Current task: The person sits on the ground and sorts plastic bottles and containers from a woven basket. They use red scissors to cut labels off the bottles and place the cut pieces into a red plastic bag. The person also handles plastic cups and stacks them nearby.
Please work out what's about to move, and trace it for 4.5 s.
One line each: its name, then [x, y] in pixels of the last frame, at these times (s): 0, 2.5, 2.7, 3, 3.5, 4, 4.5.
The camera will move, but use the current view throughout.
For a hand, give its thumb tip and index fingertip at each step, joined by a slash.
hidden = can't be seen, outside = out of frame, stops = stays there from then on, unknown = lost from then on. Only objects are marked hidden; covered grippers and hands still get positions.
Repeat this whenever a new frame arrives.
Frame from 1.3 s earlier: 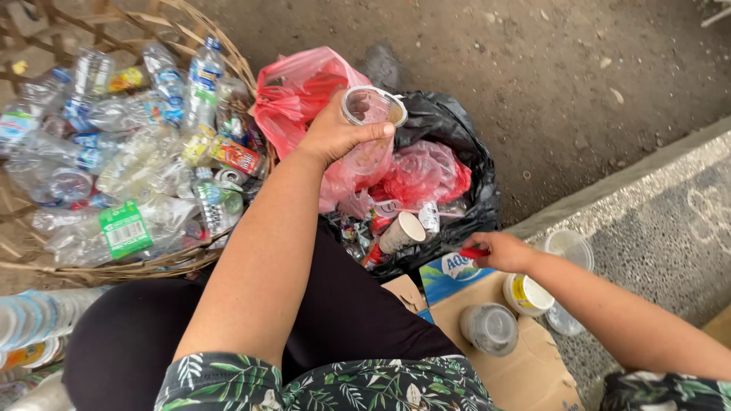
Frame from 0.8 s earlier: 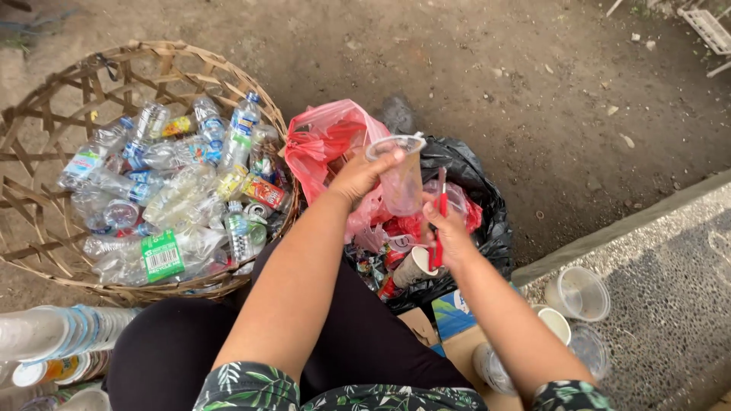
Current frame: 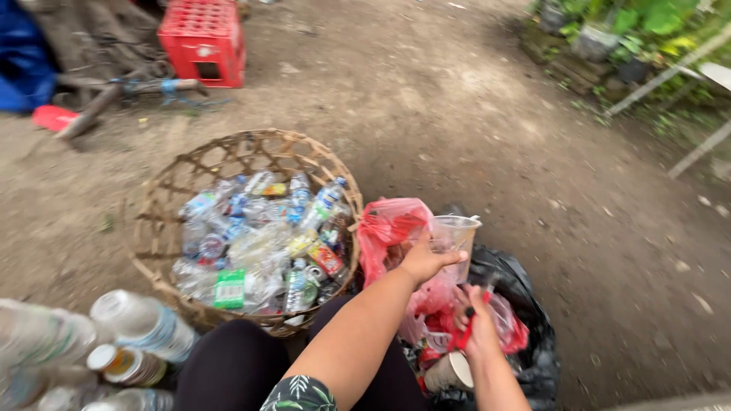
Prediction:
clear plastic cup: [452, 245] hidden outside [79, 393] outside outside outside
red-handled cutter knife: [472, 316] [334, 242] [340, 234] [365, 238] [361, 220] [364, 219] [371, 225]
right hand: [480, 290]/[466, 287] [321, 215]/[325, 210] [329, 208]/[325, 201] [353, 204]/[349, 203] [346, 198]/[342, 195] [347, 195]/[345, 193] [355, 200]/[352, 199]

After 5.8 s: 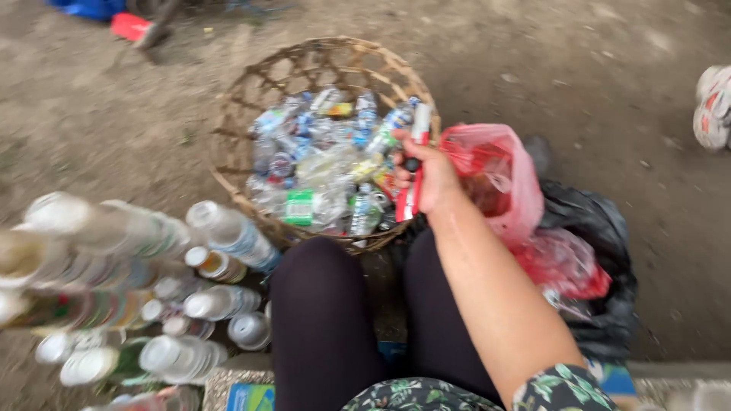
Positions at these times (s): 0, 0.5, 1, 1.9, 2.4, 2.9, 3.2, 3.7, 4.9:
red-handled cutter knife: [413, 171] [403, 172] [402, 165] [394, 158] [393, 158] [392, 159] [394, 164] [413, 162] outside
right hand: [406, 139]/[399, 132] [390, 143]/[389, 136] [392, 140]/[393, 125] [380, 169]/[380, 133] [376, 169]/[374, 134] [377, 170]/[373, 134] [378, 171]/[374, 138] [410, 144]/[408, 133] [703, 386]/[713, 395]

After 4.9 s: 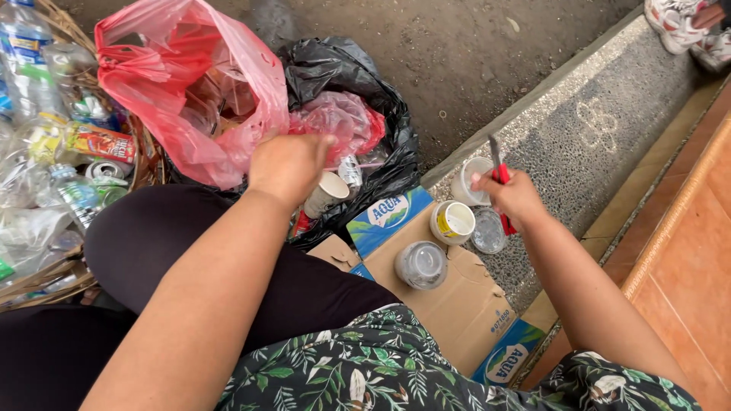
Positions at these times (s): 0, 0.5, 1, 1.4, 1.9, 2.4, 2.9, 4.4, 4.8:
red-handled cutter knife: [500, 180] [505, 237] [459, 249] [457, 254] [454, 253] [528, 198] [509, 202] [474, 244] [470, 246]
clear domed plastic container: [421, 265] [421, 265] [421, 265] [425, 259] [427, 263] [501, 172] [485, 175] [488, 185] [488, 185]
left hand: [330, 143]/[320, 154] [310, 160]/[298, 143] [307, 165]/[295, 142] [308, 167]/[297, 146] [309, 168]/[298, 148] stops
right hand: [476, 181]/[483, 184] [493, 223]/[494, 222] [439, 262]/[441, 247] [442, 264]/[440, 250] [440, 266]/[436, 250] [513, 188]/[516, 176] [498, 189]/[504, 185] [466, 226]/[471, 230] [466, 223]/[466, 228]

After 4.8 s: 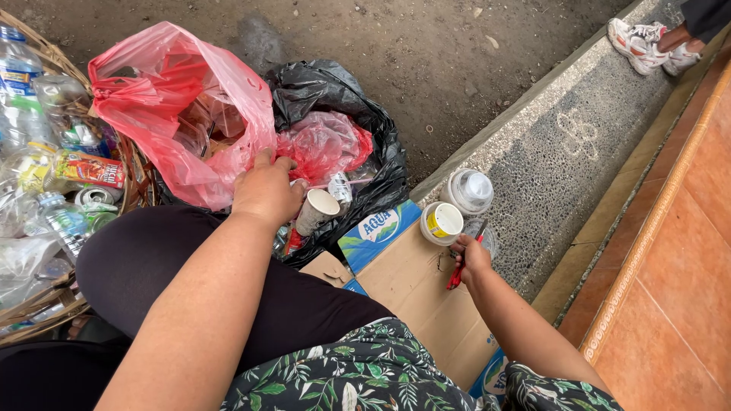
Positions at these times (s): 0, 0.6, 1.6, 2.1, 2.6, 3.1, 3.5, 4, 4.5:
red-handled cutter knife: [465, 258] [486, 277] [408, 151] [392, 76] [377, 2] [288, 88] [234, 157] [237, 128] [58, 122]
left hand: [300, 186]/[293, 170] [302, 184]/[293, 168] [299, 187]/[293, 169] [287, 188]/[277, 161] [18, 167]/outside outside outside outside outside
right hand: [461, 235]/[460, 240] [485, 262]/[484, 268] [374, 150]/[362, 95] outside outside/[342, 1] [277, 106]/[282, 107] [220, 176]/[230, 164] [206, 127]/[203, 109] [60, 138]/[74, 136]

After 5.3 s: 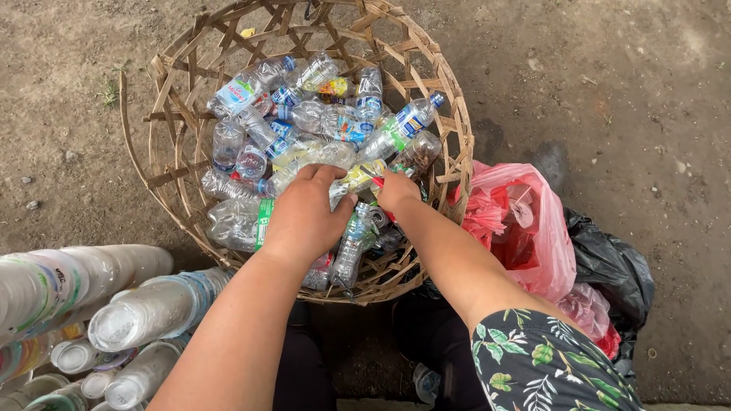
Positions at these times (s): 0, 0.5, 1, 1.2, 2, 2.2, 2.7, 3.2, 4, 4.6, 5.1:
red-handled cutter knife: [380, 185] [375, 185] [403, 174] [385, 188] [370, 190] [363, 187] [400, 127] [448, 217] [430, 243] [429, 242] [422, 234]
plastic bottle with red label: [402, 212] [402, 212] [402, 212] [402, 212] [387, 189] [384, 184] [375, 170] [369, 168] [376, 186] [374, 187] [389, 183]
left hand: [348, 201]/[341, 179] [347, 202]/[339, 178] [360, 215]/[351, 192] [356, 213]/[346, 190] [360, 220]/[353, 193] [358, 218]/[352, 192] [350, 211]/[339, 194] [382, 144]/[356, 150] [382, 183]/[358, 160] [378, 176]/[355, 157] [380, 175]/[356, 154]
right hand: [379, 191]/[386, 181] [376, 200]/[384, 177] [400, 196]/[409, 184] [382, 204]/[391, 187] [371, 207]/[375, 185] [365, 203]/[370, 182] [373, 149]/[395, 132] [412, 194]/[421, 186] [418, 200]/[397, 181] [417, 197]/[394, 175] [410, 192]/[393, 171]

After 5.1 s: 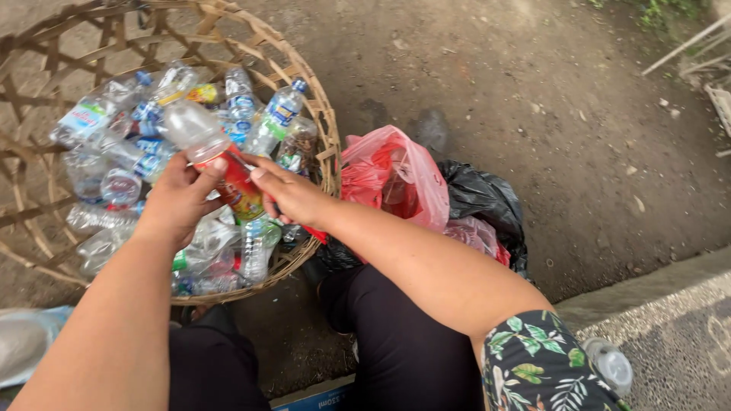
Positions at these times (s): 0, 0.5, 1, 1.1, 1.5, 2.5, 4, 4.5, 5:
red-handled cutter knife: [286, 205] [280, 202] [284, 203] [289, 200] [288, 200] [288, 206] [285, 191] [282, 187] [309, 192]
plastic bottle with red label: [215, 160] [211, 158] [212, 157] [219, 156] [210, 152] [181, 143] [191, 153] [191, 158] [215, 149]
left hand: [222, 160]/[203, 150] [212, 162]/[205, 148] [216, 156]/[200, 148] [218, 154]/[202, 147] [210, 146]/[199, 142] [180, 136]/[161, 133] [192, 139]/[180, 159] [192, 141]/[179, 167] [215, 141]/[212, 148]
right hand: [258, 170]/[242, 157] [251, 169]/[234, 156] [257, 167]/[239, 157] [261, 163]/[242, 153] [259, 166]/[238, 156] [269, 183]/[251, 172] [271, 187]/[252, 164] [272, 186]/[250, 165] [286, 164]/[268, 146]

